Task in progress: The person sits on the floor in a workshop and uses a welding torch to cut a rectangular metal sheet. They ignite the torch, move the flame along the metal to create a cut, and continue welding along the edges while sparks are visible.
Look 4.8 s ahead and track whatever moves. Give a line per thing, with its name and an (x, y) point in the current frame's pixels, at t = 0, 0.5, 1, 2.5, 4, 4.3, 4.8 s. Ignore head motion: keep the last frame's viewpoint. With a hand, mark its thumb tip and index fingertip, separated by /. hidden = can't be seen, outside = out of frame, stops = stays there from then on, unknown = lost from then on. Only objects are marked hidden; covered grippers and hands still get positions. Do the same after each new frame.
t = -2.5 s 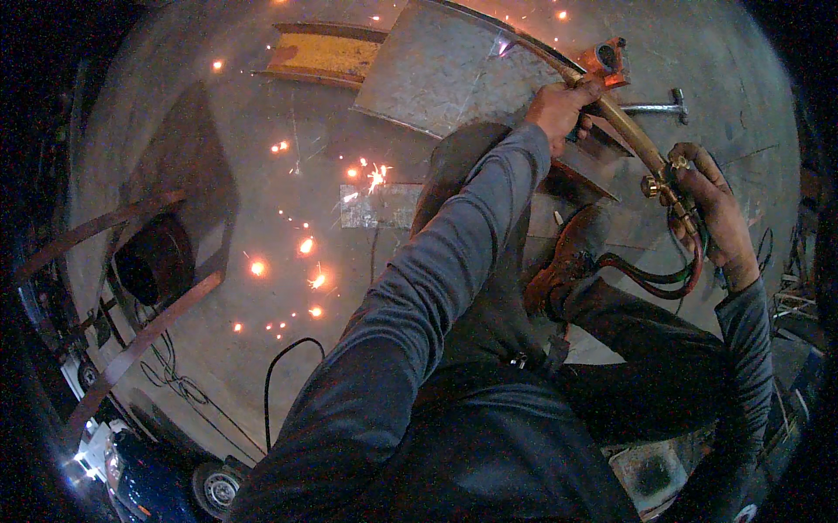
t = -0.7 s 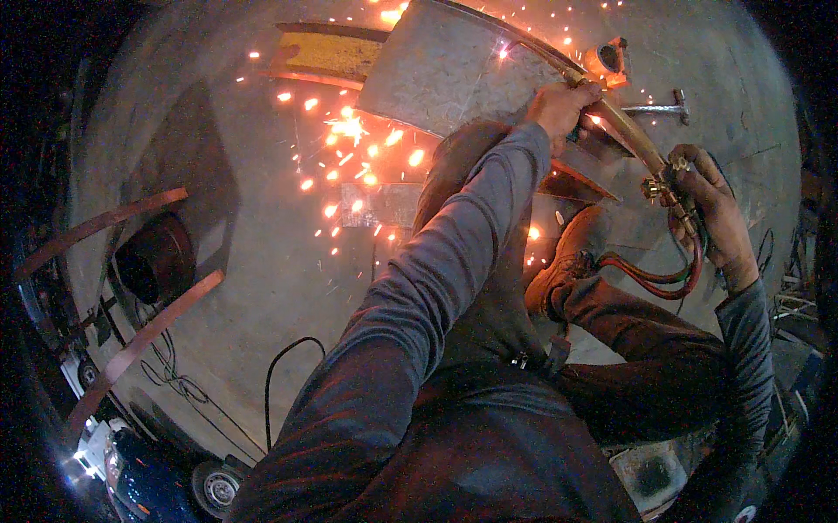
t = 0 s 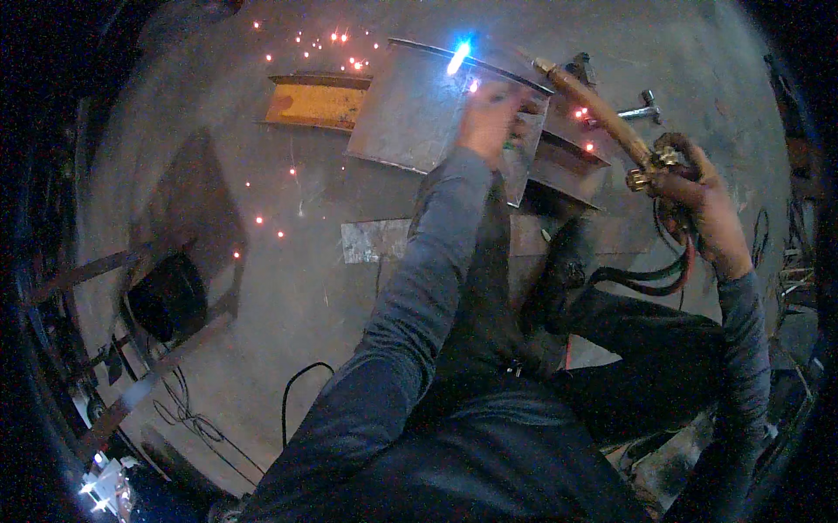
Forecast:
brass cutting torch with hoses: (615, 127) (701, 143) (722, 140) (571, 163) (559, 185) stops
rectangular gray metal sheet: (445, 118) (461, 118) (456, 121) (482, 121) stops
left hand: (522, 91)/(526, 97) (353, 137)/(358, 150) (366, 152)/(372, 156) (557, 115)/(558, 131) (555, 148)/(549, 164) stops
right hand: (667, 177)/(665, 143) (720, 250)/(722, 211) (733, 236)/(737, 204) (592, 224)/(605, 203) (584, 228)/(591, 223) stops

